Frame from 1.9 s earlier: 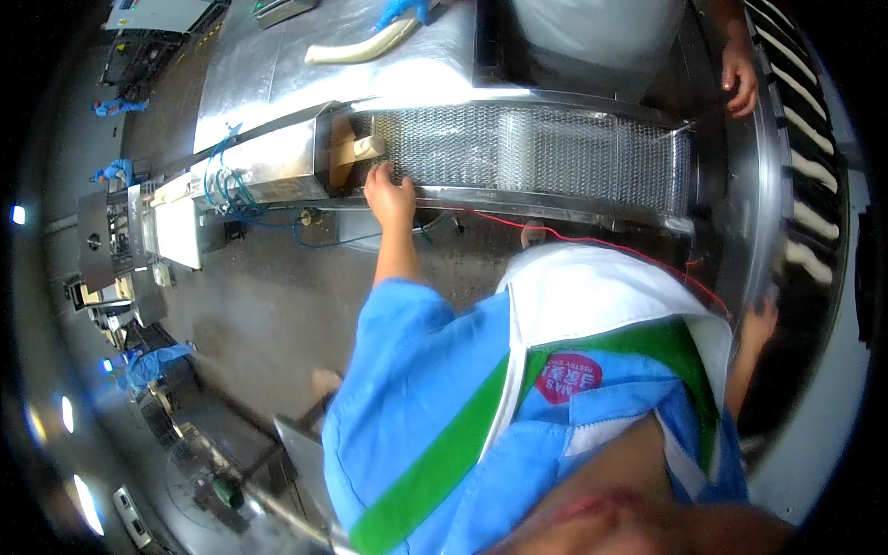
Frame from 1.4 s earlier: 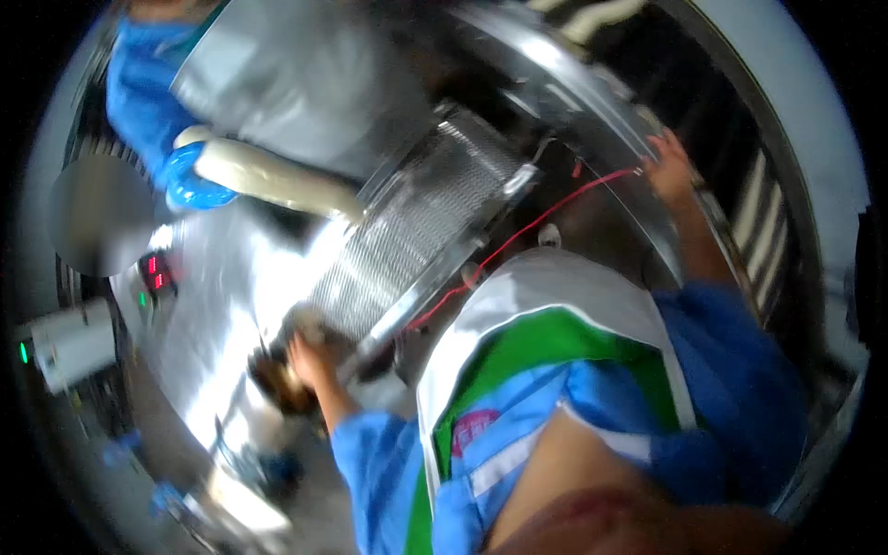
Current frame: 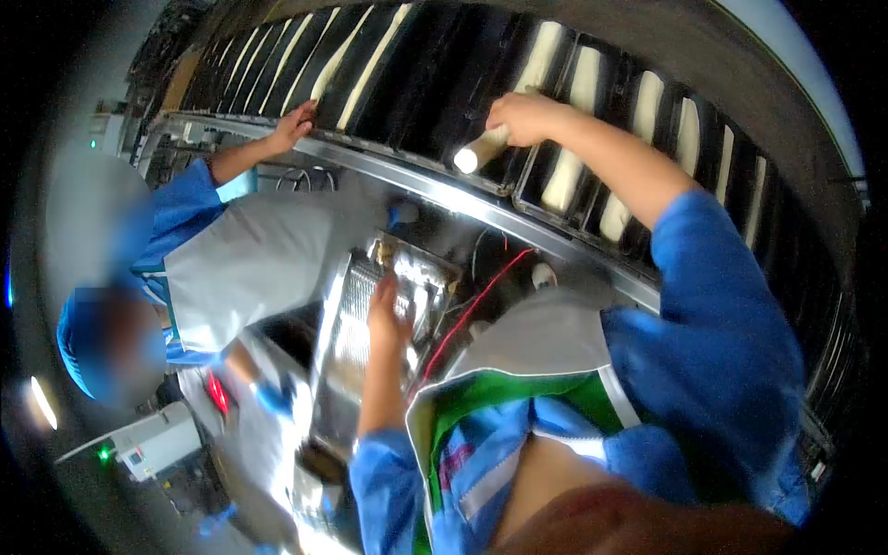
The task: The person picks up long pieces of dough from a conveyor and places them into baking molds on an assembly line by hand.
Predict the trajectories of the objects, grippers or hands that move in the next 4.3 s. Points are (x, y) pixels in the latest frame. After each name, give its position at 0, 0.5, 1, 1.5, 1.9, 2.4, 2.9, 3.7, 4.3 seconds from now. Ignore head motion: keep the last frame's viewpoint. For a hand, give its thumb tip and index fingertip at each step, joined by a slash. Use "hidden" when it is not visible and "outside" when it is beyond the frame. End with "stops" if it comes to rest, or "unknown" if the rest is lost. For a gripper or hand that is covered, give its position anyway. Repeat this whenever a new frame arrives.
long dough piece: (516, 104) (497, 67) (465, 25) stops
long dough piece: hidden hidden hidden hidden hidden hidden (319, 451) (314, 438) (224, 375)
left hand: (413, 305)/(400, 279) (426, 422)/(409, 413) (371, 434)/(356, 437) (335, 440)/(324, 439) (339, 435)/(321, 437) (335, 445)/(321, 438) (335, 452)/(320, 449) (329, 432)/(317, 433) (191, 434)/(185, 424)
right hand: (518, 129)/(488, 119) (473, 119)/(457, 111) (540, 171)/(541, 160) (525, 234)/(527, 220) (536, 257)/(537, 244) (549, 252)/(552, 236) (518, 264)/(520, 248) (496, 286)/(492, 272) (316, 288)/(278, 261)

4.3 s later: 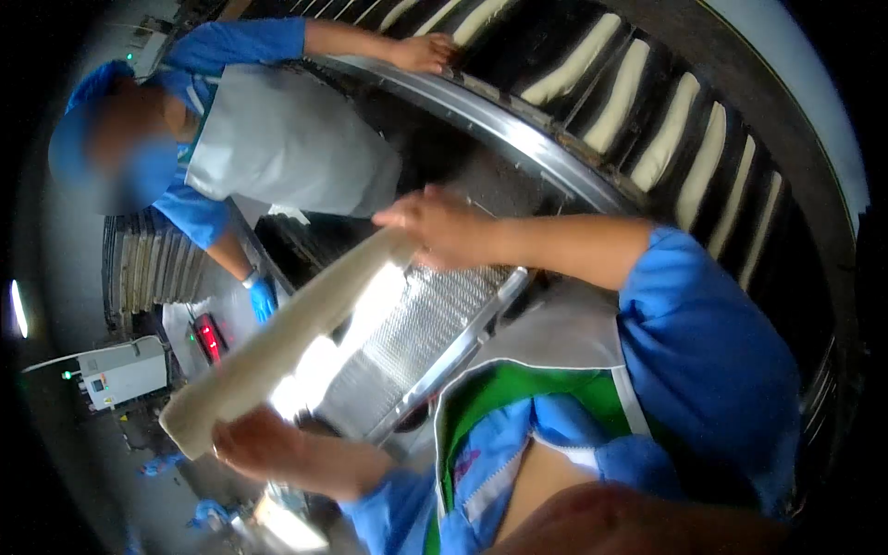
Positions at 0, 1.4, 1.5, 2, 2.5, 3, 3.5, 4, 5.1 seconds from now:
long dough piece: (289, 333) (525, 15) (515, 30) stops
left hand: (216, 399)/(206, 385) (410, 369)/(391, 363) (405, 372)/(385, 365) (363, 414)/(341, 412) (353, 412)/(328, 413) (369, 415)/(345, 419) (380, 425)/(357, 431) (372, 414)/(342, 419) (380, 391)/(351, 379)
right hand: (415, 259)/(382, 219) (485, 79)/(473, 74) (486, 79)/(473, 74) (641, 199)/(644, 167) (669, 263)/(678, 236) (672, 238)/(691, 215) (646, 231)/(665, 204) (421, 516)/outside outside

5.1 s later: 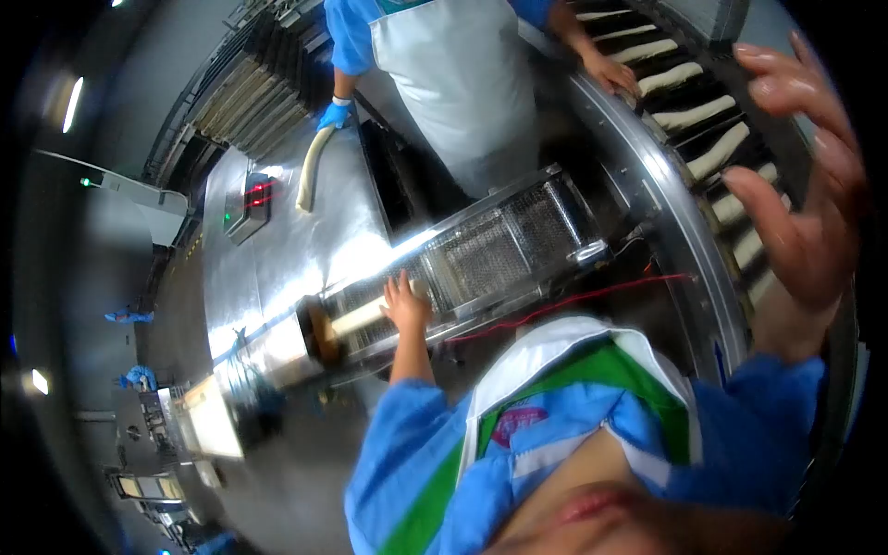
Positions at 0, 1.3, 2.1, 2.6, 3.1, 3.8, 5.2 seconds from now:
long dough piece: (368, 314) (564, 190) (852, 353) (833, 360) (788, 359) hidden hidden
long dough piece: hidden hidden hidden hidden hidden (340, 399) (745, 370)
left hand: (423, 298)/(403, 272) (436, 138)/(348, 33) (746, 356)/(765, 360) (605, 350)/(619, 335) (464, 396)/(453, 379) (371, 407)/(352, 392) (769, 509)/(801, 476)
right hand: (780, 177)/(802, 112) (642, 242)/(652, 186) (807, 325)/(807, 309) (779, 334)/(783, 314) (775, 323)/(774, 305) (733, 370)/(746, 349) (817, 329)/(826, 314)

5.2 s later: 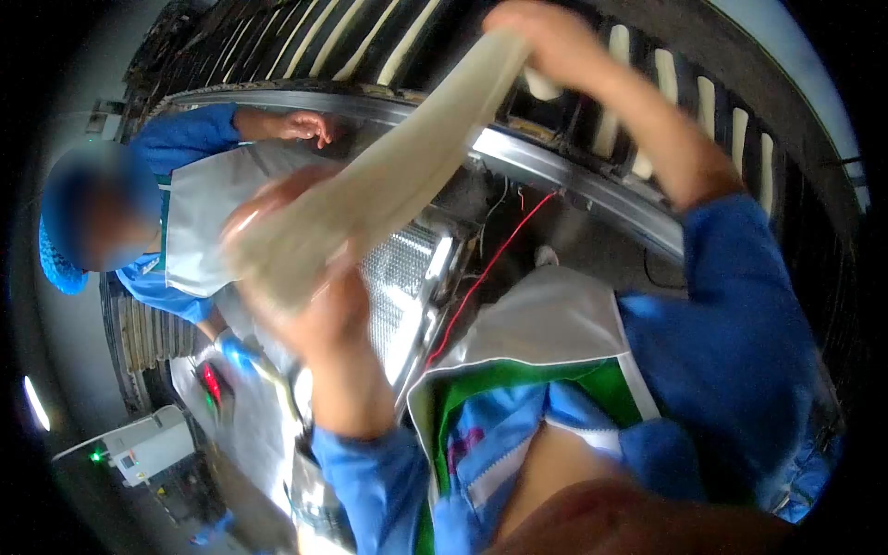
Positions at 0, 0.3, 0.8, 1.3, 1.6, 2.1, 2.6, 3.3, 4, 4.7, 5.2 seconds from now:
long dough piece: (395, 166) (511, 85) (479, 89) (409, 77) (376, 90) (318, 104) (318, 104) hidden hidden hidden hidden
long dough piece: hidden hidden hidden hidden hidden hidden hidden hidden (318, 461) (263, 484) (275, 375)
left hand: (350, 234)/(269, 196) (483, 165)/(453, 119) (413, 386)/(393, 378) (417, 415)/(403, 408) (403, 425)/(387, 420) (364, 449)/(351, 450) (333, 472)/(315, 475) (335, 474)/(315, 480) (325, 463)/(317, 460) (264, 474)/(254, 476) (194, 456)/(161, 401)
right hand: (508, 49)/(492, 32) (531, 38)/(512, 23) (487, 93)/(478, 92) (394, 108)/(383, 110) (368, 124)/(358, 114) (503, 173)/(494, 152) (490, 252)/(487, 229) (462, 284)/(457, 263) (455, 310)/(439, 290) (495, 315)/(481, 287) (378, 272)/(345, 218)

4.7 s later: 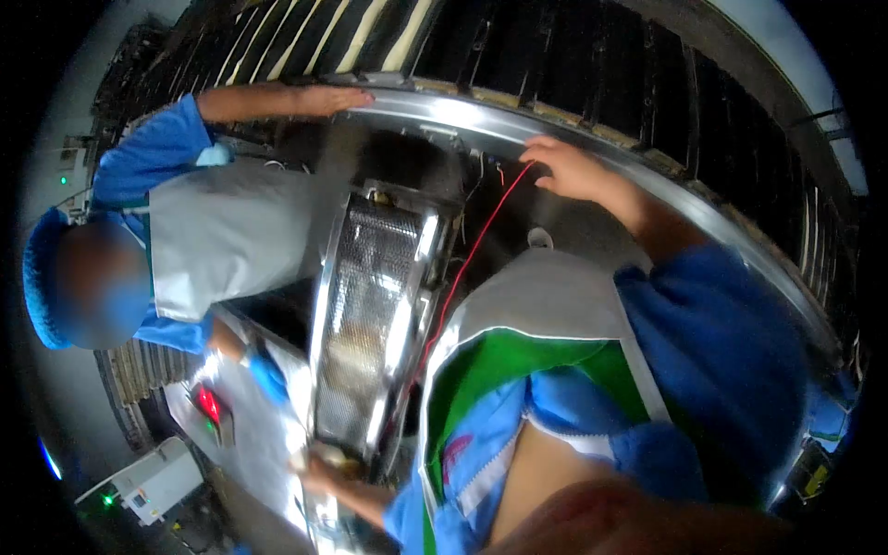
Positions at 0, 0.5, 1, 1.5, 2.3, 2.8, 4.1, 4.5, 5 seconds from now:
long dough piece: (308, 459) (428, 153) (569, 50) (562, 52) (549, 57) stops
long dough piece: hidden hidden hidden hidden hidden hidden (300, 443) (305, 429) (256, 476)
left hand: (304, 448)/(292, 456) (280, 336)/(199, 276) (484, 178)/(460, 133) (371, 363)/(350, 349) (320, 440)/(306, 446) (313, 448)/(296, 455) (306, 446)/(291, 446) (307, 423)/(299, 417) (232, 485)/(231, 477)
right hand: (540, 184)/(524, 159) (468, 111)/(446, 55) (567, 79)/(545, 68) (555, 97)/(534, 96) (513, 153)/(501, 126) (500, 188)/(494, 159) (469, 228)/(456, 200) (478, 242)/(467, 209) (480, 251)/(463, 220)

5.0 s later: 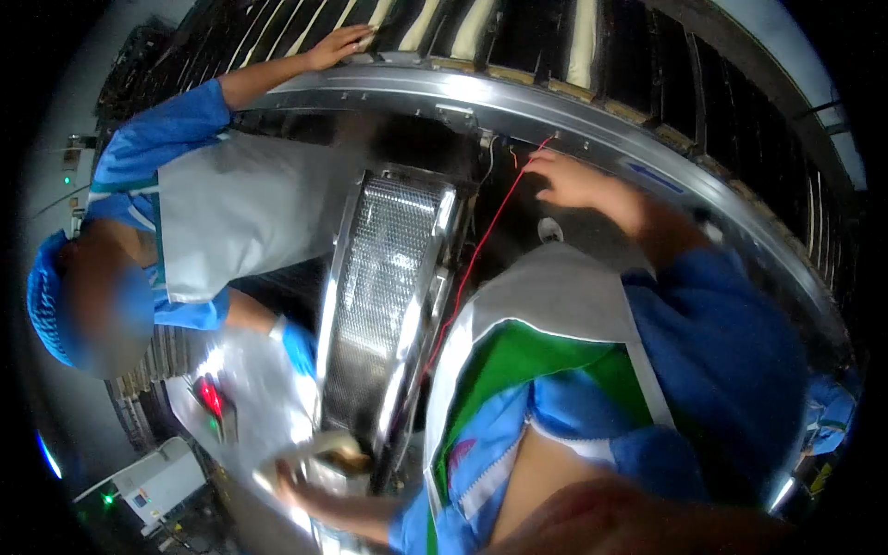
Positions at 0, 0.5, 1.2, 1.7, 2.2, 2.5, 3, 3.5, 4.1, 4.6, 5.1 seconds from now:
long dough piece: (302, 455) (370, 152) (648, 24) (649, 12) (650, 43) (617, 51) (557, 170) (478, 199) stops
long dough piece: hidden hidden hidden hidden hidden hidden hidden hidden (324, 441) (331, 422) (301, 447)
left hand: (274, 464)/(273, 458) (135, 100)/(160, 75) (511, 157)/(499, 130) (419, 292)/(401, 281) (417, 324)/(402, 312) (394, 361)/(372, 352) (367, 407)/(351, 409) (344, 428)/(329, 436) (341, 434)/(320, 445) (335, 429)/(322, 423) (303, 440)/(286, 442)
right hand: (543, 197)/(526, 170) (538, 38)/outside (628, 85)/(606, 80) (631, 87)/(616, 74) (616, 41)/(609, 27) (608, 66)/(608, 55) (616, 83)/(622, 83) (600, 125)/(610, 117) (594, 138)/(599, 118) (594, 131)/(594, 114) (544, 147)/(543, 122)

